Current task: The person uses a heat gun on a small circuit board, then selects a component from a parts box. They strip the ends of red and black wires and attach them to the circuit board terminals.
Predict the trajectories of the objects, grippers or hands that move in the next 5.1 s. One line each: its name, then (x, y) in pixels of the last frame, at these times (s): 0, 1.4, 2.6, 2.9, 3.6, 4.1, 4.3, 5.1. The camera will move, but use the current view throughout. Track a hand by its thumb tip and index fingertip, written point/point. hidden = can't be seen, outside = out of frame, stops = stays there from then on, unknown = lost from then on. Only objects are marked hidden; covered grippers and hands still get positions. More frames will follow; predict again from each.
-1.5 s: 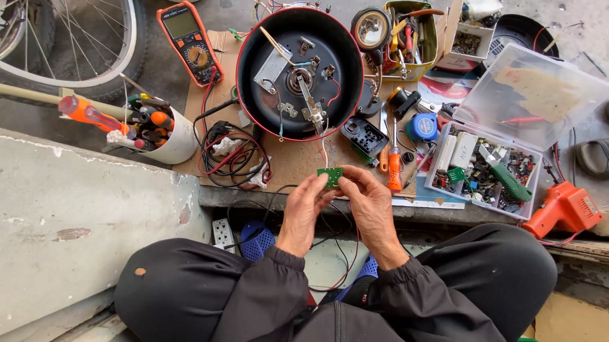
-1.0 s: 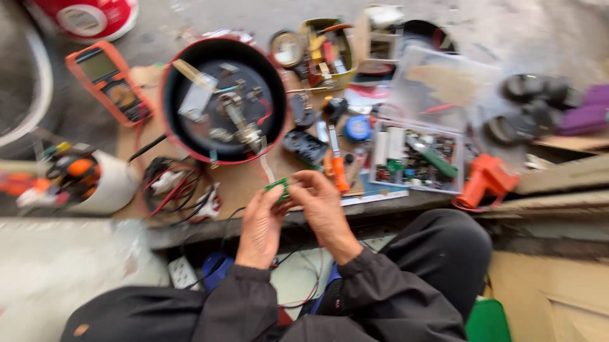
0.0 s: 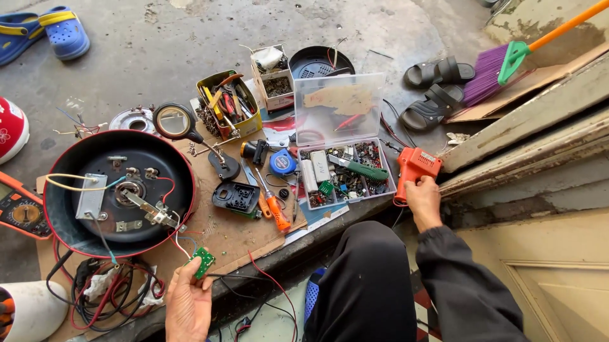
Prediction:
small green circuit board: (203, 262) (198, 263) (210, 257) (218, 261) (226, 257) (226, 258) (225, 261) (192, 257)
orange soldering gun: (417, 169) (517, 160) (317, 65) (293, 63) (288, 62) (289, 62) (291, 61) (267, 236)
left hand: (196, 264)/(190, 269) (190, 268)/(190, 266) (199, 263)/(199, 260) (208, 266)/(207, 264) (217, 263)/(215, 262) (217, 264)/(215, 263) (216, 266)/(216, 265) (182, 263)/(183, 260)
right hand: (408, 182)/(417, 181) (493, 110)/(507, 91) (292, 90)/(300, 96) (278, 85)/(285, 96) (275, 83)/(283, 95) (276, 84)/(283, 93) (275, 83)/(282, 89) (248, 272)/(250, 274)

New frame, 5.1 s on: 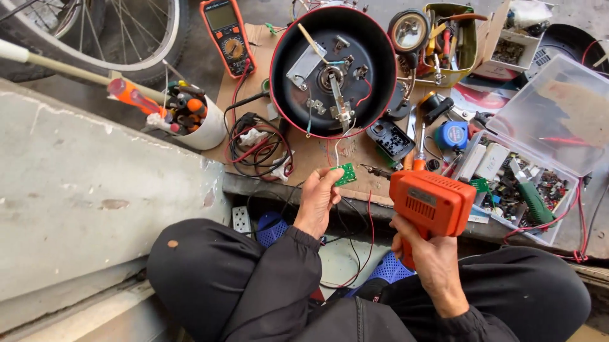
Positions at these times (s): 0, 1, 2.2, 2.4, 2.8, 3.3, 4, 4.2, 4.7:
orange soldering gun: (428, 204) (414, 214) (415, 214) (415, 214) (415, 214) (419, 213) (414, 212) (417, 212) (426, 211)
right hand: (400, 221)/(395, 223) (385, 230)/(385, 225) (386, 229)/(386, 223) (385, 230)/(384, 226) (386, 229)/(386, 224) (389, 227)/(384, 228) (384, 228)/(382, 231) (387, 226)/(385, 228) (395, 222)/(395, 214)

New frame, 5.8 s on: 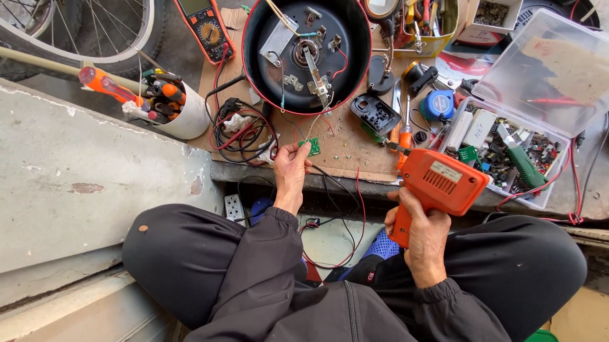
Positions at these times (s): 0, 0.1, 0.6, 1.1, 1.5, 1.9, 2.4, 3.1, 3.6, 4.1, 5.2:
small green circuit board: (309, 147) (309, 147) (320, 145) (331, 147) (332, 144) (324, 148) (350, 131) stops
orange soldering gun: (441, 184) (446, 185) outside (563, 171) (502, 158) (483, 158) (490, 164) (493, 167) (459, 273) (450, 281) (435, 283)
left hand: (309, 145)/(302, 147) (307, 144)/(302, 146) (309, 138)/(295, 137) (313, 152)/(303, 141) (309, 148)/(306, 137) (312, 150)/(306, 140) (352, 168)/(350, 159) (351, 155)/(347, 151) (478, 170)/(486, 162) (524, 163)/(533, 160) (523, 159)/(528, 156)
right hand: (406, 184)/(397, 188) (414, 184)/(404, 188) (605, 144)/(577, 161) (566, 169)/(539, 178) (498, 166)/(481, 173) (473, 160)/(460, 174) (459, 173)/(463, 181) (456, 182)/(465, 192) (428, 283)/(439, 286) (418, 284)/(426, 295) (404, 285)/(417, 299)

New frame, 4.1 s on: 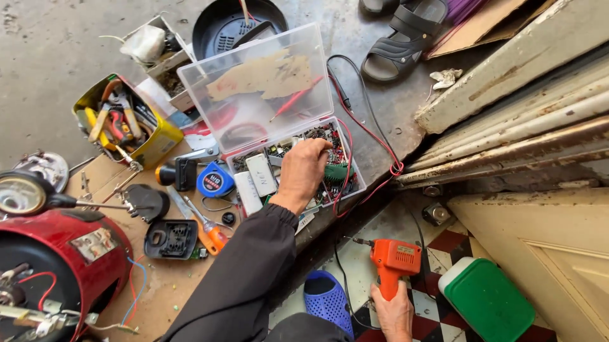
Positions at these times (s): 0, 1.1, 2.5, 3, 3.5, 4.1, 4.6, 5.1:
left hand: (325, 155)/(329, 146) (313, 161)/(315, 154) (311, 192)/(314, 182) (288, 263)/(289, 258) (245, 241)/(244, 226) (253, 236)/(249, 210) (244, 232)/(238, 211) (321, 172)/(318, 150)
right hand: (372, 289)/(389, 289) (369, 294)/(389, 292) (373, 291)/(390, 295) (384, 290)/(400, 288) (352, 291)/(364, 278) (343, 288)/(349, 273) (333, 277)/(335, 266) (334, 145)/(321, 138)

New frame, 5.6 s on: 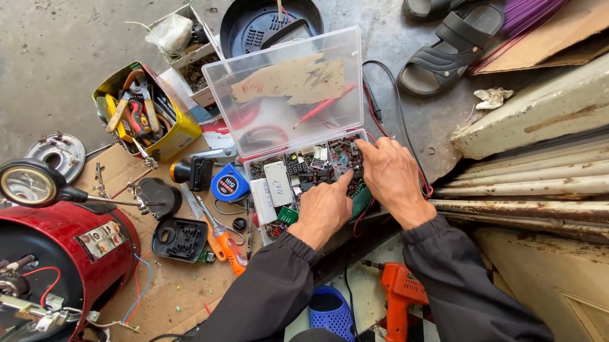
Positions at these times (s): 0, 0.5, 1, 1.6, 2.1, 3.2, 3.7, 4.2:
green-handled utility knife: (361, 201) (361, 201) (351, 209) (296, 184) stops
left hand: (342, 198)/(349, 172) (338, 201)/(350, 178) (347, 227)/(337, 211) (324, 209)/(331, 189) (332, 199)/(334, 166) (353, 236)/(362, 208) (355, 226)/(357, 202) (342, 199)/(347, 173)
right hand: (368, 153)/(357, 146) (356, 148)/(342, 147) (380, 168)/(372, 159) (391, 202)/(377, 198) (390, 211)/(374, 204) (379, 201)/(364, 199) (387, 205)/(373, 200) (400, 214)/(385, 202)

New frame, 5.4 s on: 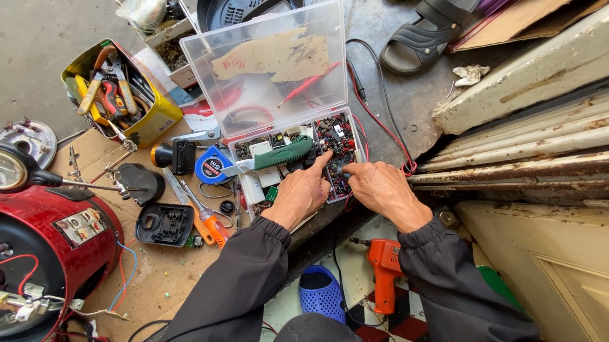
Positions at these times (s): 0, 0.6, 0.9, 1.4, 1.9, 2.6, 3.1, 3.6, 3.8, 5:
left hand: (320, 183)/(327, 153) (321, 187)/(328, 157) (324, 184)/(334, 164) (334, 177)/(340, 160) (337, 179)/(339, 165) (340, 179)/(343, 163) (337, 226)/(345, 212) (281, 304)/(284, 303) (296, 287)/(300, 283) (268, 304)/(274, 313)
right hand: (358, 176)/(350, 181) (362, 200)/(342, 189) (361, 203)/(343, 191) (358, 206)/(345, 194) (354, 209)/(342, 194) (357, 206)/(345, 192) (366, 199)/(362, 171) (378, 173)/(371, 159) (375, 158)/(367, 149) (365, 136)/(363, 127)

